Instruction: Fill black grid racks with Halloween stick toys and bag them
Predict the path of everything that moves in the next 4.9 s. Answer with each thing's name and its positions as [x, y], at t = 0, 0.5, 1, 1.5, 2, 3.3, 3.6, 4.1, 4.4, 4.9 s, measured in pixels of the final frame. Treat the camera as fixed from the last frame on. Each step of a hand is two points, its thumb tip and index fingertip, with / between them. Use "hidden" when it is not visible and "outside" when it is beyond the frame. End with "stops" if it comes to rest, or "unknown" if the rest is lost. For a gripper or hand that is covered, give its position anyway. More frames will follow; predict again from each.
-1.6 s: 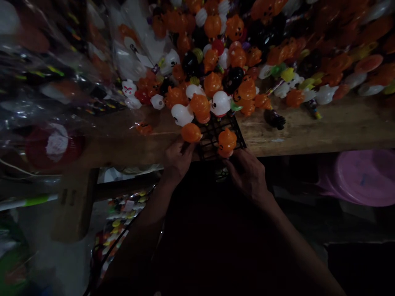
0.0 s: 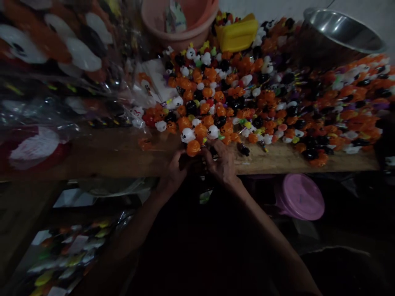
left hand: [190, 162]/[188, 153] [203, 150]/[210, 132] [204, 151]/[216, 128] [202, 155]/[206, 131] [198, 142]/[193, 125] [204, 149]/[215, 135] [201, 148]/[205, 140] [200, 145]/[201, 141] [200, 148]/[201, 145] [202, 146]/[204, 139]
right hand: [204, 148]/[200, 144] [221, 151]/[216, 149] [240, 133]/[237, 129] [236, 151]/[232, 150] [217, 149]/[216, 147] [198, 152]/[196, 151] [198, 152]/[196, 150] [257, 109]/[251, 109] [252, 99]/[246, 102] [253, 144]/[251, 153]

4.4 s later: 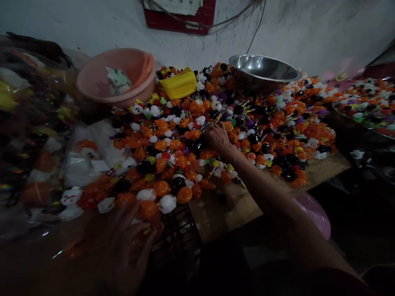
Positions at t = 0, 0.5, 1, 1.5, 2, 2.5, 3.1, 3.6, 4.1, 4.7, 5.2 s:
black round-headed stick toy: hidden [244, 202] [213, 216] [200, 228] [186, 225] [171, 222] [157, 235] [161, 236] [172, 229] [175, 226] [160, 227]
left hand: [150, 232]/[152, 226] [153, 228]/[151, 222] [153, 229]/[149, 222] [149, 229]/[149, 223] [143, 232]/[146, 226] [146, 227]/[147, 222] stops
right hand: [209, 135]/[205, 138] [218, 200]/[222, 206] [206, 218]/[208, 223] [187, 231]/[186, 230] [174, 228]/[177, 227] [160, 228]/[159, 231] [162, 236]/[163, 231] [168, 235]/[176, 227] [175, 234]/[178, 232] [170, 232]/[174, 225] [159, 230]/[161, 234]

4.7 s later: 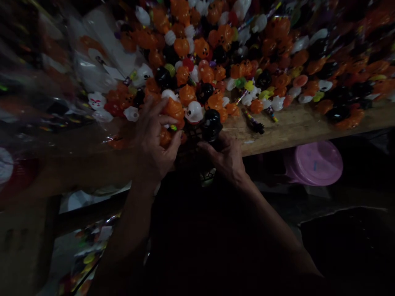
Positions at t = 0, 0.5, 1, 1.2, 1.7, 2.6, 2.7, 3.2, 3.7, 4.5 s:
black round-headed stick toy: [212, 123] [191, 128] [182, 133] [184, 134] [181, 127] stops
orange stick toy with yellow collar: hidden hidden hidden hidden hidden hidden hidden [238, 107] [218, 128] [200, 134]
left hand: [178, 130]/[177, 126] [177, 131]/[177, 125] [172, 132]/[172, 125] [185, 135]/[181, 119] [191, 134]/[191, 125] [190, 130]/[192, 116] [188, 131]/[190, 118] [189, 133]/[188, 124] [188, 135]/[183, 126] [171, 113]/[177, 109]
right hand: [198, 143]/[201, 140] [186, 143]/[188, 147] [189, 144]/[191, 149] [191, 145]/[186, 147] [187, 151]/[182, 144] [244, 26]/[239, 32] [259, 17]/[253, 24] [240, 118]/[245, 122] [216, 141]/[215, 145] [210, 137]/[207, 139]

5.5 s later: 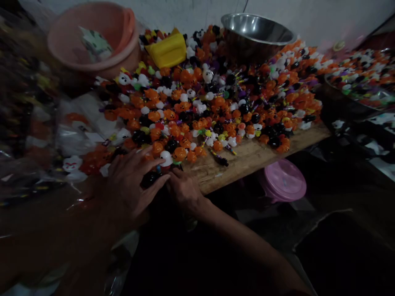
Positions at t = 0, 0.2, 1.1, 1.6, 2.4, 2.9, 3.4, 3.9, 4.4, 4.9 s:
orange pumpkin stick toy: hidden hidden [192, 106] [185, 180] [178, 171] [175, 170] [180, 166] [174, 175] [166, 173] [167, 173]
left hand: [164, 172]/[164, 162] [160, 168]/[161, 163] [159, 166]/[161, 165] [161, 165]/[159, 165] [161, 164]/[161, 164] [159, 165]/[161, 164] [159, 164]/[159, 163] [160, 164]/[160, 162] [176, 175]/[172, 167] [174, 171]/[173, 168]
right hand: [163, 182]/[160, 177] [164, 181]/[162, 180] [192, 109]/[193, 99] [187, 185]/[183, 175] [174, 182]/[173, 182] [170, 180]/[170, 180] [173, 176]/[174, 177] [170, 181]/[171, 182] [168, 185]/[170, 188] [212, 155]/[208, 157]

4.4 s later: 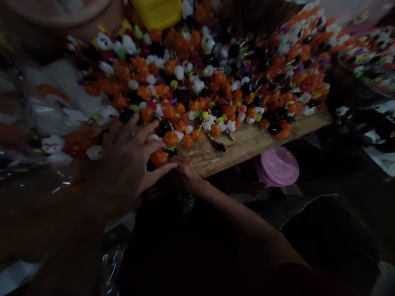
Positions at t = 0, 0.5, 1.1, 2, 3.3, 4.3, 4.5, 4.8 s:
left hand: [170, 160]/[164, 150] [167, 156]/[166, 152] [165, 153]/[169, 147] [165, 149]/[164, 150] [164, 150]/[169, 150] [162, 162]/[169, 153] stops
right hand: [162, 170]/[164, 173] [209, 139]/[204, 141] [187, 89]/[185, 90] [204, 155]/[205, 155] [170, 161]/[169, 158] [232, 76]/[230, 80] [224, 75]/[222, 78] [225, 73]/[222, 73]

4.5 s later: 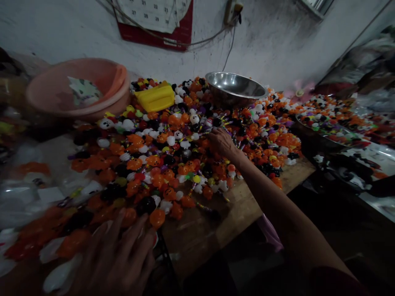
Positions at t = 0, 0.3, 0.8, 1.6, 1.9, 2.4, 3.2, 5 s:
white ghost stick toy with yellow collar: hidden hidden hidden hidden [175, 247] [165, 222] [167, 233] hidden
left hand: [139, 254]/[150, 234] [135, 254]/[150, 235] [144, 247]/[153, 228] [146, 235]/[142, 232] [148, 239]/[144, 230] [147, 238]/[143, 231] [145, 237]/[148, 234] unknown
right hand: [209, 139]/[208, 140] [209, 136]/[207, 135] [196, 120]/[195, 114] [185, 253]/[172, 240] [189, 239]/[185, 233] [157, 243]/[153, 239] [156, 246]/[150, 243] [167, 247]/[163, 239]

